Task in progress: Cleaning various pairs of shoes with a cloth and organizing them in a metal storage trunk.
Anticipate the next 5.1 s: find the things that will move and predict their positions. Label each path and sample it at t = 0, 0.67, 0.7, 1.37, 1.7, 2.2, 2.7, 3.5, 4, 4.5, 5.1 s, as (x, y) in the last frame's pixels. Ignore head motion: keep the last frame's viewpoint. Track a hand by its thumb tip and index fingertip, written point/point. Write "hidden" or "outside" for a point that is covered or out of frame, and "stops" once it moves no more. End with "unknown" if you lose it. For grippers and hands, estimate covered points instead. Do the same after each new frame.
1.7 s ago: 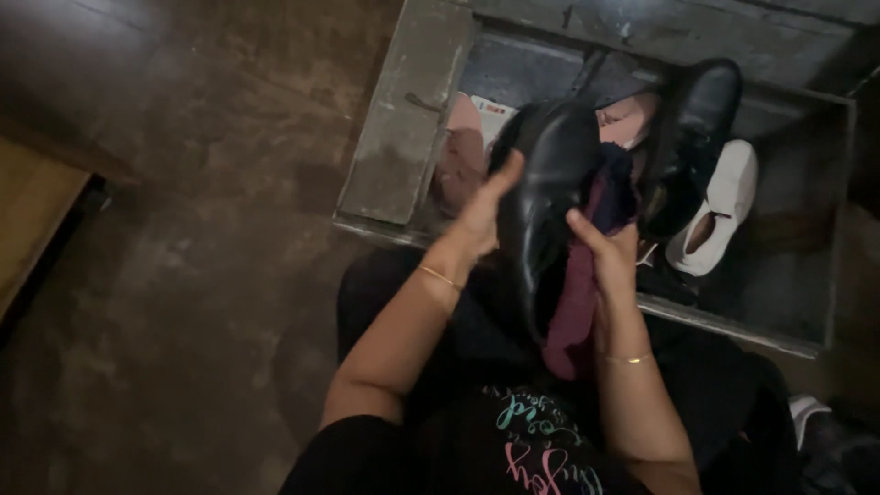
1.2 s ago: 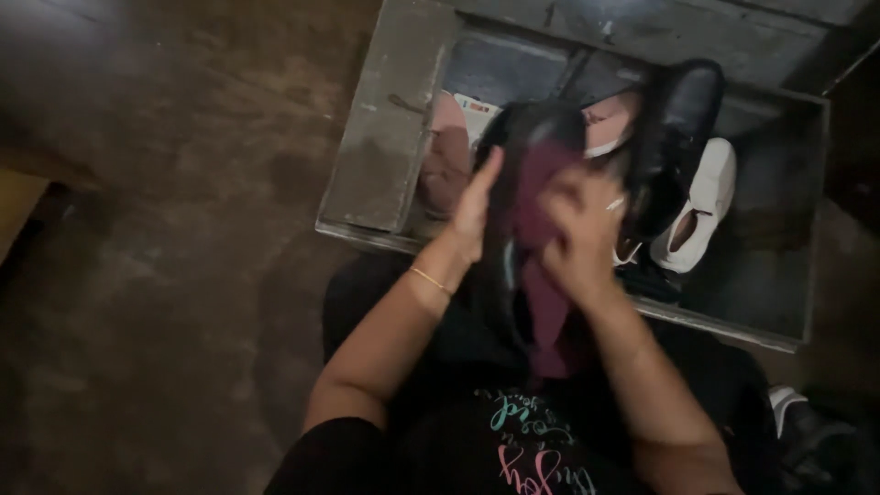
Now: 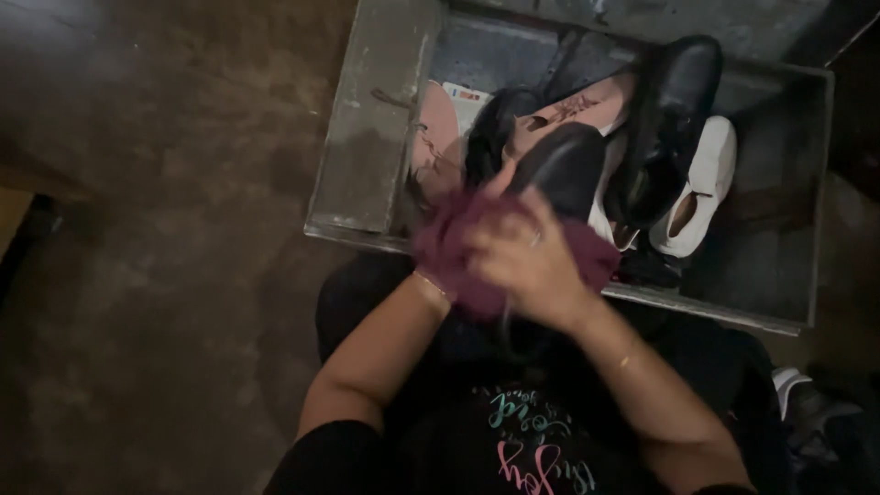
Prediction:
black leather lace-up shoe: (553, 179) (512, 208) (503, 197) (493, 177) (508, 206) (511, 204) (579, 237) (568, 225) (567, 239) stops
maroon and navy cloth: (474, 247) (571, 258) (566, 265) (516, 244) (613, 190) (584, 346) (592, 370) stops
left hand: (511, 183)/(549, 193) (480, 146)/(527, 166) (474, 140)/(524, 164) (446, 134)/(497, 135) (461, 142)/(510, 146) (467, 139)/(518, 148) (551, 179)/(563, 165) (545, 272)/(541, 261) (455, 187)/(454, 180) (545, 274)/(553, 217) (536, 271)/(548, 260)
right hand: (497, 288)/(475, 278) (564, 284)/(566, 261) (560, 297)/(562, 274) (523, 284)/(539, 238) (541, 261)/(558, 210) (605, 313)/(601, 298) (607, 279)/(616, 269) (560, 271)/(565, 241) (562, 267)/(574, 262) (587, 269)/(584, 263) (798, 239)/(778, 236)

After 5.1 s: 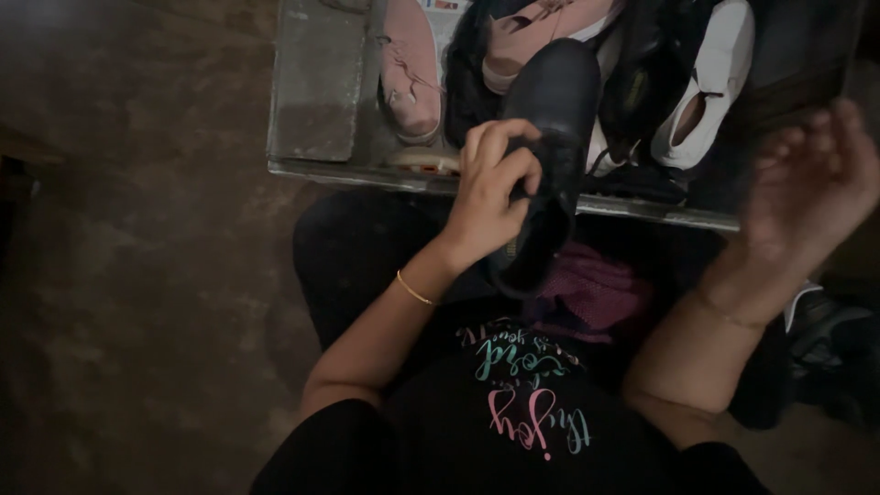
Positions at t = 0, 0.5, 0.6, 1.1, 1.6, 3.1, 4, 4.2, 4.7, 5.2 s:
black leather lace-up shoe: (550, 158) (541, 165) (536, 177) (557, 169) (547, 158) (538, 145) (546, 150) (531, 159) (524, 137) (509, 132)
maroon and navy cloth: (588, 292) (588, 292) (588, 292) (588, 292) (588, 292) (588, 292) (588, 292) (580, 301) (738, 151) (531, 30)
left hand: (518, 198)/(527, 183) (516, 166)/(514, 159) (519, 165)/(493, 136) (545, 220)/(553, 197) (548, 139)/(532, 127) (574, 204)/(576, 188) (559, 159)/(546, 131) (546, 163)/(463, 96) (539, 172)/(468, 79) (528, 178)/(464, 87)
right hand: (821, 122)/(797, 121) (570, 184)/(602, 197) (579, 175)/(608, 195) (584, 167)/(600, 195) (566, 209)/(589, 155) (514, 157)/(514, 150) (570, 279)/(564, 260) (560, 310)/(596, 275) (766, 135)/(806, 99) (534, 91)/(520, 43)

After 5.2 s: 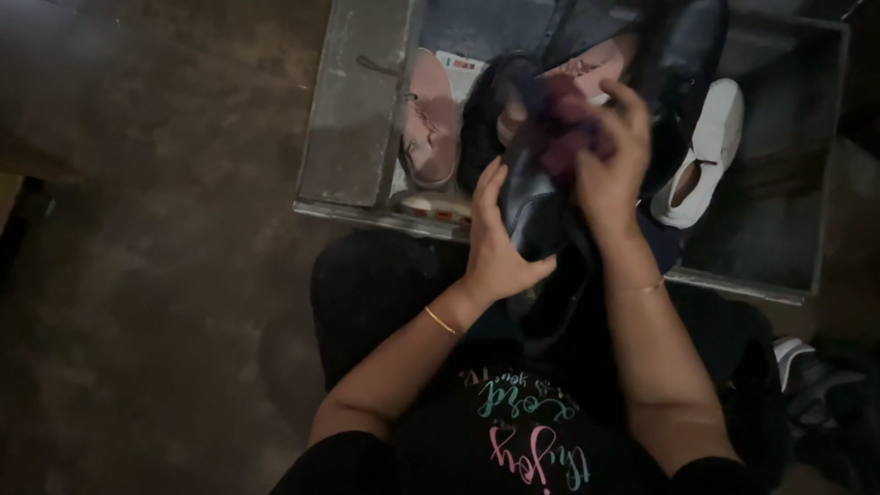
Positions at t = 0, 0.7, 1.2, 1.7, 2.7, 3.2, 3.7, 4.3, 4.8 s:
black leather lace-up shoe: (539, 209) (539, 216) (558, 210) (556, 212) (721, 236) outside (872, 417) stops
black leather lace-up shoe: (681, 76) (681, 76) (681, 76) (681, 76) (681, 76) (681, 76) (681, 76) (681, 76) (669, 111)
maroon and navy cloth: (567, 124) (567, 323) (633, 178) (568, 315) (575, 319) stops
left hand: (553, 250)/(500, 166) (535, 234)/(493, 160) (564, 230)/(562, 172) (529, 212)/(544, 163) (686, 237)/(733, 174) (879, 447)/outside (813, 410)/(874, 381) (600, 207)/(610, 186) (600, 204)/(594, 184)
right hand: (562, 168)/(553, 127) (563, 325)/(571, 273) (591, 216)/(670, 170) (539, 345)/(569, 306) (624, 387)/(703, 324) (807, 440)/(863, 459) (813, 368)/(872, 380) (606, 229)/(623, 212) (617, 209)/(632, 180)

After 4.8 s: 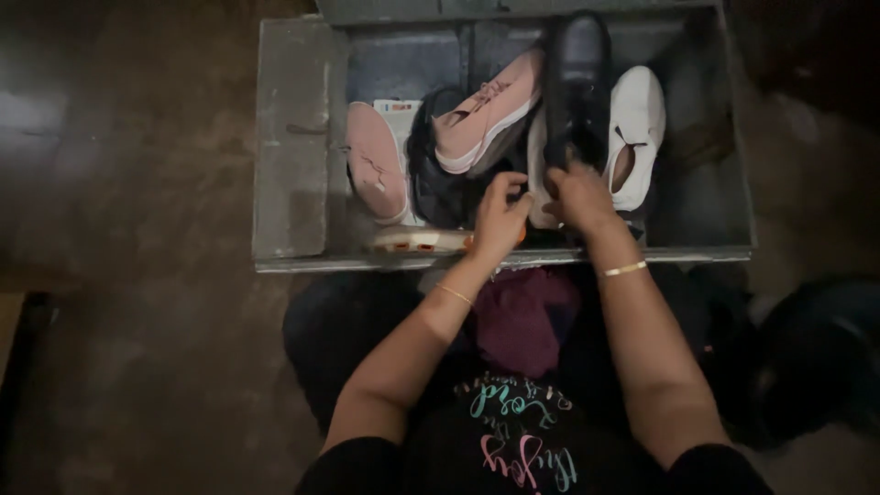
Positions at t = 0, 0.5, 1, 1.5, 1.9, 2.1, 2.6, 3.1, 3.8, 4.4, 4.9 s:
black leather lace-up shoe: (576, 99) (581, 127) (575, 212) (574, 207) (567, 210) (570, 204) (544, 168) (489, 214) (494, 235) (505, 210) (493, 204)
maroon and navy cloth: (525, 319) (525, 319) (525, 319) (525, 319) (484, 306) (476, 307) (483, 199) (523, 108) (489, 127) (577, 123) (546, 231)
left hand: (529, 195)/(520, 177) (518, 188)/(511, 165) (528, 272)/(520, 219) (563, 301)/(557, 270) (553, 227)/(559, 214) (515, 219)/(538, 205) (434, 226)/(487, 206) (419, 229)/(471, 200) (429, 243)/(486, 216) (420, 237)/(481, 209) (414, 236)/(478, 203)
right hand: (550, 196)/(555, 167) (596, 174)/(580, 158) (507, 344)/(490, 340) (533, 338)/(550, 326) (501, 363)/(526, 316) (514, 345)/(517, 327) (478, 278)/(494, 220) (523, 155)/(531, 122) (508, 176)/(500, 143) (564, 159)/(587, 138) (516, 269)/(529, 251)

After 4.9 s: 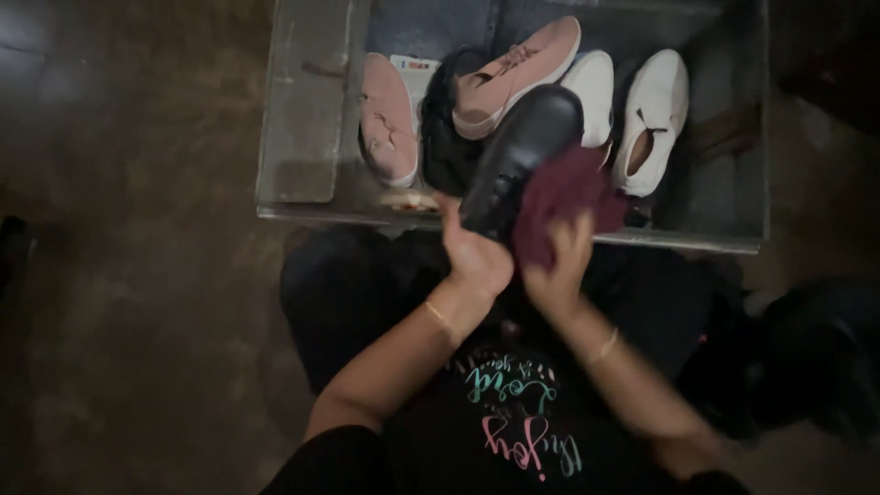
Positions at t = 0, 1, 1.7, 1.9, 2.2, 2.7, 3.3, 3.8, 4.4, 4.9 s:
black leather lace-up shoe: (514, 172) (499, 170) (532, 209) (506, 239) (455, 258) (520, 239) (472, 257) (520, 240) (526, 236) (514, 242)
maroon and navy cloth: (567, 203) (542, 289) (427, 248) (532, 183) (496, 204) (587, 171) (504, 227) (631, 154) (683, 165) (654, 179)
left hand: (433, 194)/(502, 167) (469, 176)/(486, 139) (516, 226)/(494, 220) (541, 250)/(535, 223) (554, 219)/(534, 201) (528, 250)/(523, 233) (480, 247)/(470, 241) (543, 257)/(540, 229) (541, 249)/(539, 222) (541, 253)/(534, 224)
right hand: (531, 240)/(547, 223) (548, 314)/(566, 277) (471, 276)/(472, 258) (545, 212)/(556, 196) (486, 253)/(501, 223) (589, 191)/(610, 187) (489, 276)/(496, 264) (642, 168)/(665, 148) (666, 190)/(704, 165) (629, 179)/(660, 160)

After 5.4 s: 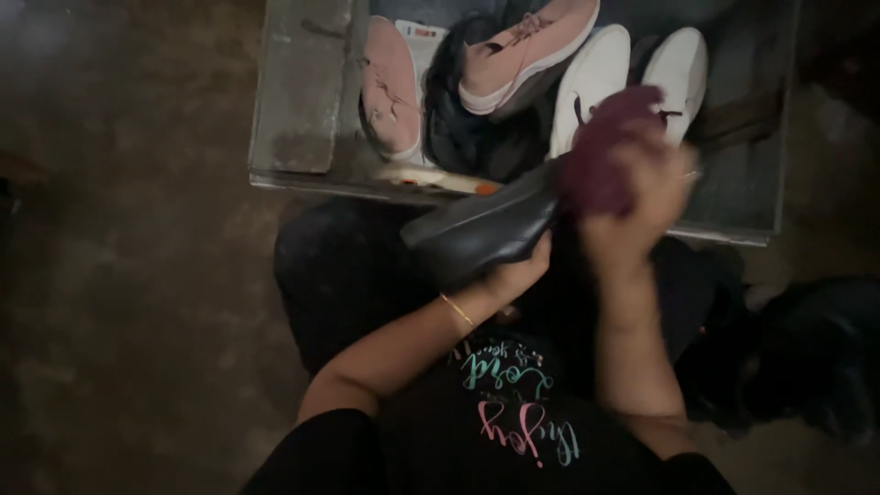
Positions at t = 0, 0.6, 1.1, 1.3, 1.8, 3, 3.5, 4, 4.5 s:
black leather lace-up shoe: (804, 341) (804, 341) (804, 341) (804, 341) (804, 341) (804, 341) (804, 341) (804, 341) (824, 325)
black leather lace-up shoe: (516, 217) (525, 189) (524, 201) (534, 190) (516, 193) (576, 154) (790, 216) outside (869, 397)
maroon and navy cloth: (608, 154) (703, 157) (566, 133) (611, 132) (568, 127) (558, 255) (688, 301) stops
left hand: (553, 229)/(552, 205) (537, 215)/(529, 190) (459, 192)/(506, 183) (470, 193)/(523, 179) (473, 183)/(514, 163) (498, 145)/(556, 142) (699, 160)/(762, 165) outside (763, 389)/(759, 373)
right hand: (600, 158)/(621, 139) (690, 178)/(727, 161) (543, 171)/(554, 135) (599, 140)/(627, 115) (526, 175)/(545, 139) (518, 291)/(548, 250) (676, 330)/(775, 279) outside (850, 429)/outside

